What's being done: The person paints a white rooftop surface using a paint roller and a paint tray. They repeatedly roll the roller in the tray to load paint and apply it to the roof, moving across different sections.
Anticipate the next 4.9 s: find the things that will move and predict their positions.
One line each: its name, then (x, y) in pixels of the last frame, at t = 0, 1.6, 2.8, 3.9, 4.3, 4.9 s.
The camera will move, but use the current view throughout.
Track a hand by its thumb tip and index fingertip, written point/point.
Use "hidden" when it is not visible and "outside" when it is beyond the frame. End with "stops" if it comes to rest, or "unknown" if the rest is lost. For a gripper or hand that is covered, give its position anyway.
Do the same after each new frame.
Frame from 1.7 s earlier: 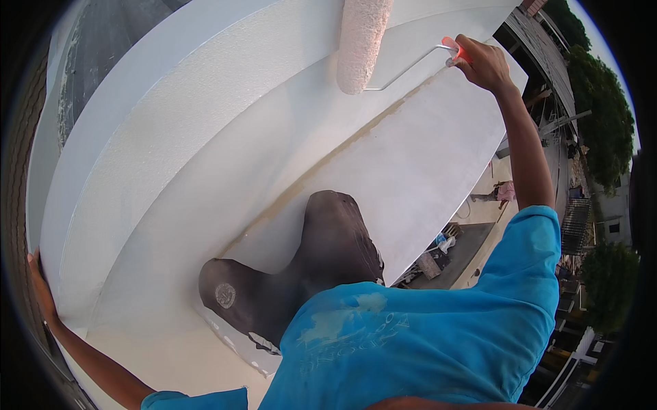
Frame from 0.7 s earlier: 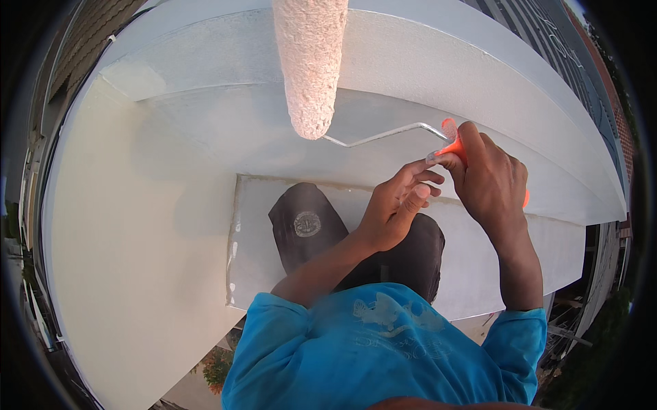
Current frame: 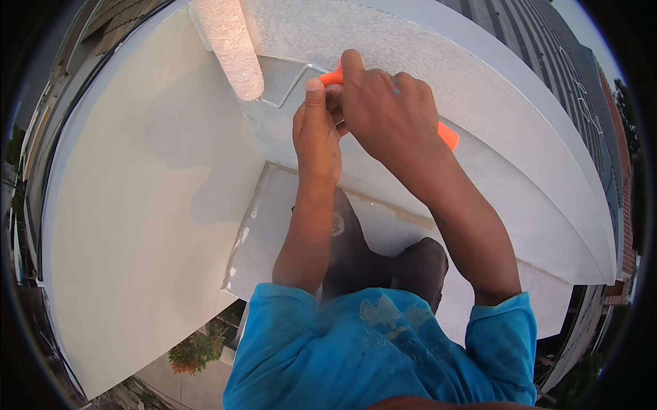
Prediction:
paint roller with orange handle: (234, 51) (379, 126) (324, 68) (217, 70) (228, 69) (325, 71)
left hand: (302, 80)/(354, 87) (276, 254)/(283, 257) (340, 234)/(324, 216) stops
right hand: (356, 96)/(362, 79) (428, 257)/(419, 243) (414, 158)/(411, 142) (296, 112)/(304, 98) (312, 118)/(318, 103) (419, 172)/(414, 151)

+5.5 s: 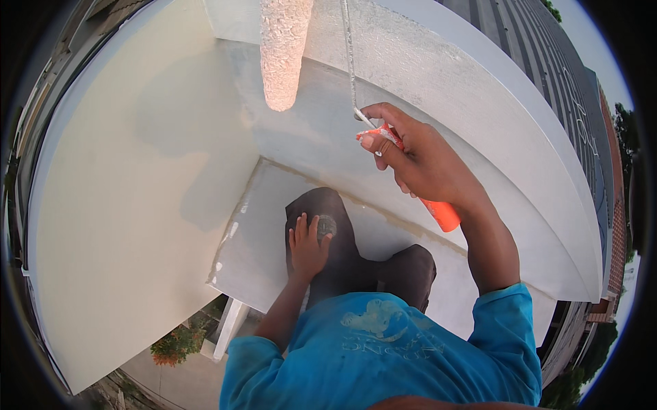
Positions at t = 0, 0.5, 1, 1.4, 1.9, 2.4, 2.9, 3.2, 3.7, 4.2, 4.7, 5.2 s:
paint roller with orange handle: (283, 55) (265, 50) (255, 39) (374, 80) (278, 37) (326, 64) (356, 71) (351, 75) (354, 71) (470, 149) (358, 95) (352, 93)
right hand: (366, 140)/(365, 120) (346, 115)/(350, 104) (342, 116)/(342, 100) (449, 200)/(445, 178) (369, 134)/(366, 108) (419, 168)/(415, 143) (447, 187)/(441, 162) (436, 189)/(431, 161) (439, 191)/(434, 162) (487, 267)/(492, 239) (434, 200)/(439, 168) (429, 197)/(431, 166)

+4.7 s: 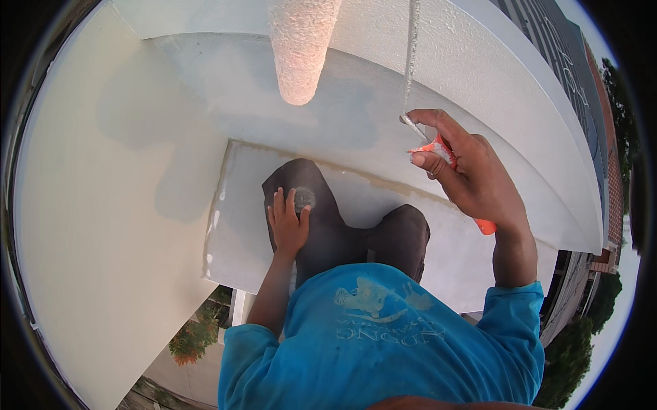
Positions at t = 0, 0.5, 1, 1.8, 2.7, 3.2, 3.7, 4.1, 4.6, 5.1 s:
paint roller with orange handle: (302, 51) (293, 51) (167, 37) (438, 105) (528, 246) (534, 258) (578, 240) (579, 297) (555, 341) hidden
left hand: (308, 208)/(292, 191) (309, 207)/(292, 190) (308, 206)/(292, 188) (302, 203)/(288, 184) outside outside outside/(374, 6) (415, 13)/(388, 22) (445, 31)/(418, 21) (552, 148)/(534, 130)
right hand: (412, 160)/(413, 121) (403, 157)/(402, 119) (254, 87)/(262, 62) (487, 234)/(490, 203) (468, 281)/(466, 270) (482, 279)/(476, 268) (556, 241)/(547, 231) (553, 298)/(546, 300) (516, 372)/(502, 371) outside

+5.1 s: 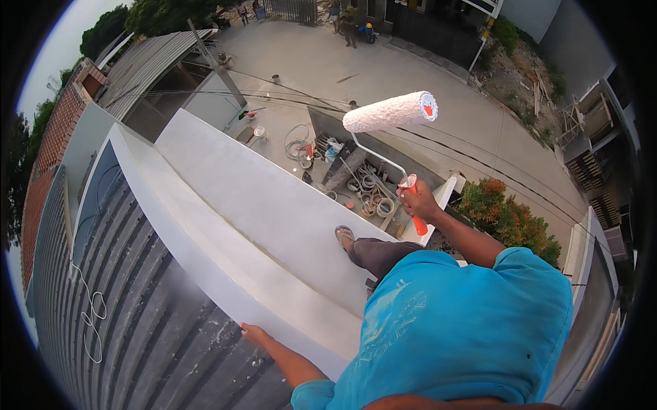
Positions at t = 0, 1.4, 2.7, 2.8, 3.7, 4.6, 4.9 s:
paint roller with orange handle: (390, 113) (253, 105) (174, 87) (172, 86) (164, 79) (143, 82) (138, 85)
left hand: (239, 323)/(243, 332) (156, 220)/(159, 232) (120, 172)/(120, 181) (119, 164)/(119, 173) (126, 172)/(130, 184) (113, 152)/(117, 163) (114, 149)/(120, 159)
right hand: (399, 192)/(397, 193) (269, 136)/(271, 140) (180, 97)/(184, 99) (177, 96)/(181, 99) (167, 85)/(169, 86) (148, 81)/(150, 82) (144, 82)/(146, 82)

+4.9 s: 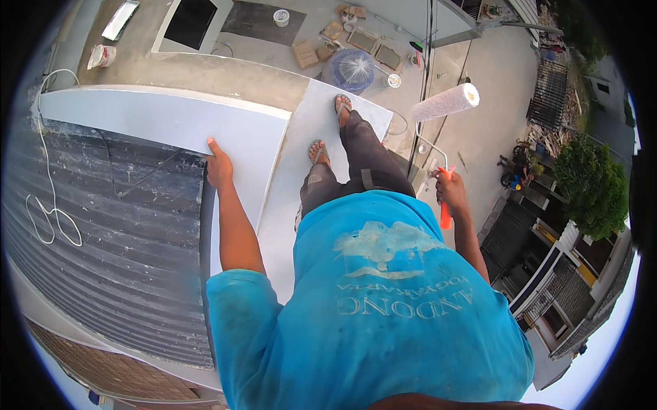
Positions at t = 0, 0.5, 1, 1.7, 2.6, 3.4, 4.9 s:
paint roller with orange handle: (446, 104) (431, 24) outside outside (97, 15) hidden hidden
left hand: (211, 138)/(206, 155) (210, 148)/(201, 165) (215, 148)/(213, 169) (230, 143)/(223, 161) (247, 162)/(248, 175) (85, 127)/(101, 128) unknown
right hand: (438, 173)/(435, 177) (451, 92)/(452, 98) (414, 23)/(419, 30) outside (125, 4)/outside unknown

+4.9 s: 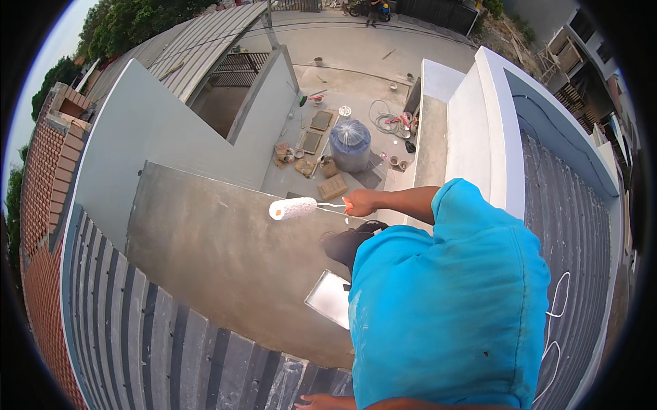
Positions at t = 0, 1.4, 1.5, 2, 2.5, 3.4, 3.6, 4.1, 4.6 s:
paint roller with orange handle: (294, 208) (349, 191) (353, 193) (388, 266) (426, 320) (447, 341) (444, 340) (446, 333) (476, 289)
left hand: (300, 392)/(295, 399) (201, 212)/(200, 218) (206, 202)/(203, 207) (267, 174)/(261, 168) (300, 216)/(298, 205) (378, 228)/(379, 224) (386, 226)/(385, 221) (387, 222)/(387, 217) (388, 229)/(389, 224)
right hand: (347, 214)/(355, 211) (333, 247)/(336, 256) (328, 248)/(333, 259) (345, 275)/(341, 279) (390, 301)/(386, 299) (446, 316)/(445, 314) (449, 317)/(449, 317) (455, 310)/(455, 310) (470, 253)/(468, 254)

